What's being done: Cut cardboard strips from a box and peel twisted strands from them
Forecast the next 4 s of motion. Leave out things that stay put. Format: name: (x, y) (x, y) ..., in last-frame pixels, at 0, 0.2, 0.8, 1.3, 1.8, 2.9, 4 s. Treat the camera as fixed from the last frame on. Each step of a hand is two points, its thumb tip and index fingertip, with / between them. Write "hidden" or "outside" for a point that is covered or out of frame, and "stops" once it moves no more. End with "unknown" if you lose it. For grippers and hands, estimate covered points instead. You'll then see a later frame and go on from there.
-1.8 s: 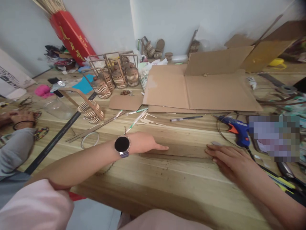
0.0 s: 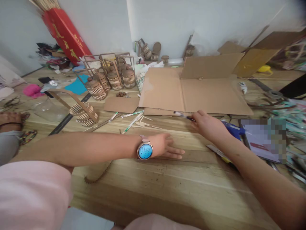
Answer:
black pen: (187, 117) (235, 134) (206, 184) (201, 182) (214, 178) (243, 188) (203, 184)
right hand: (194, 121)/(193, 121) (217, 130)/(221, 134) (179, 168)/(178, 170) (175, 165)/(174, 167) (185, 164)/(185, 167) (205, 167)/(203, 170) (174, 170)/(174, 169)

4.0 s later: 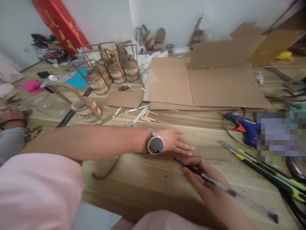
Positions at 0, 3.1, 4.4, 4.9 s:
black pen: (219, 184) (242, 147) (198, 127) (198, 127)
yellow and black utility knife: (265, 170) hidden (277, 176) (282, 166)
long cardboard strip: (187, 151) (182, 150) (180, 133) (180, 133)
left hand: (170, 145)/(186, 156) (159, 140)/(180, 148) (164, 158)/(170, 155) (161, 157)/(171, 156)
right hand: (185, 167)/(184, 167) (230, 141)/(225, 136) (245, 157)/(243, 152) (258, 159)/(261, 155)

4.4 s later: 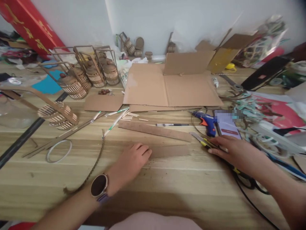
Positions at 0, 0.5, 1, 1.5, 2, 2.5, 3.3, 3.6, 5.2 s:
yellow and black utility knife: (225, 157) (224, 148) (204, 161) (204, 170) (187, 153) (169, 154) (168, 154) (166, 152) hidden
left hand: (144, 157)/(150, 153) (141, 156)/(151, 154) (144, 156)/(151, 154) (144, 156)/(151, 153) (143, 139)/(148, 133) (155, 135)/(154, 121) (157, 139)/(156, 124) stops
right hand: (208, 146)/(206, 142) (213, 146)/(217, 142) (199, 148)/(196, 148) (196, 160)/(192, 149) (179, 154)/(181, 157) (165, 155)/(166, 155) (166, 154)/(165, 154) (172, 153)/(164, 153) unknown

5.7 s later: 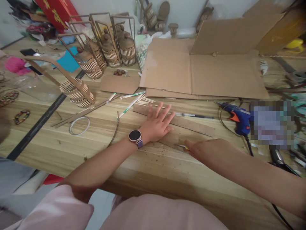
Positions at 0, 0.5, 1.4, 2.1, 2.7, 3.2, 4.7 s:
yellow and black utility knife: hidden (199, 153) (205, 156) (221, 163) (235, 169) (246, 170) (177, 141)

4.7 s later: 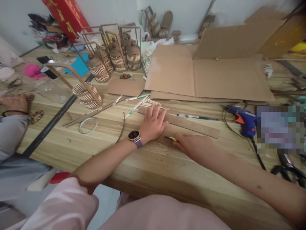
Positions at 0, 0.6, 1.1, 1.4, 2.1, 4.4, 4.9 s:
yellow and black utility knife: (182, 142) (186, 144) (187, 145) (188, 145) (191, 146) (243, 167) (184, 142)
left hand: (165, 122)/(165, 110) (166, 122)/(165, 109) (168, 122)/(168, 109) (174, 124)/(172, 110) (174, 124)/(172, 110) (173, 123)/(171, 111) (164, 113)/(165, 105)
right hand: (176, 142)/(180, 143) (198, 146)/(188, 147) unknown

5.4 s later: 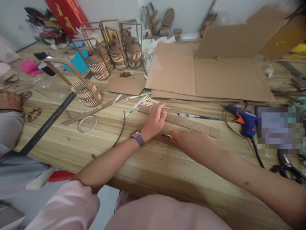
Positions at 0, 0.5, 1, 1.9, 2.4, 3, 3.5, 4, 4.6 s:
yellow and black utility knife: (179, 140) (211, 150) (257, 164) (246, 152) (246, 152) (236, 149) (218, 139) (163, 139) (161, 138)
cardboard strip with pen line: (167, 139) (167, 139) (167, 139) (172, 150) (174, 150) (179, 150) (180, 152) (167, 150) (167, 150)
left hand: (164, 111)/(166, 105) (164, 112)/(165, 105) (166, 112)/(167, 107) (156, 150)/(153, 151) (156, 149)/(153, 151) (152, 137)/(155, 139) (148, 154)/(148, 143) (148, 153)/(150, 142) (148, 148)/(150, 140)

